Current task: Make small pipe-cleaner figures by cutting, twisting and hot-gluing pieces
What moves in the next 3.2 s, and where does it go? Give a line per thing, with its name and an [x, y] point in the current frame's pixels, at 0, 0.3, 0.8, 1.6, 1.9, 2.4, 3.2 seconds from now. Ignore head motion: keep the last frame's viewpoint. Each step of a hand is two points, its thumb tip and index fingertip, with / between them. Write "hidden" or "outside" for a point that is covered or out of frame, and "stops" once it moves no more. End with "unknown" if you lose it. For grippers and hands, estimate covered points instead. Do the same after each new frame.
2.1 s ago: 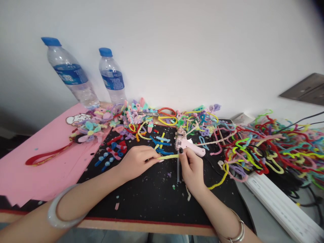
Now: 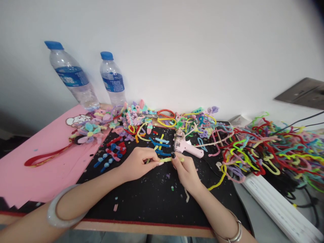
pale yellow pipe-cleaner piece: [171, 159] [169, 160] [172, 154] [169, 164] [168, 160] [173, 151] [155, 173]
pale yellow pipe-cleaner piece: [147, 161] [147, 161] [147, 161] hidden hidden [151, 157] [151, 151]
left hand: [161, 162]/[157, 167] [161, 162]/[156, 168] [161, 162]/[164, 145] [162, 165]/[157, 170] [162, 163]/[162, 165] [152, 143]/[152, 148] [156, 146]/[153, 143]
right hand: [174, 155]/[178, 169] [176, 154]/[179, 168] [177, 155]/[182, 166] [168, 162]/[171, 170] [175, 155]/[177, 168] [182, 151]/[179, 157] [167, 172]/[161, 168]

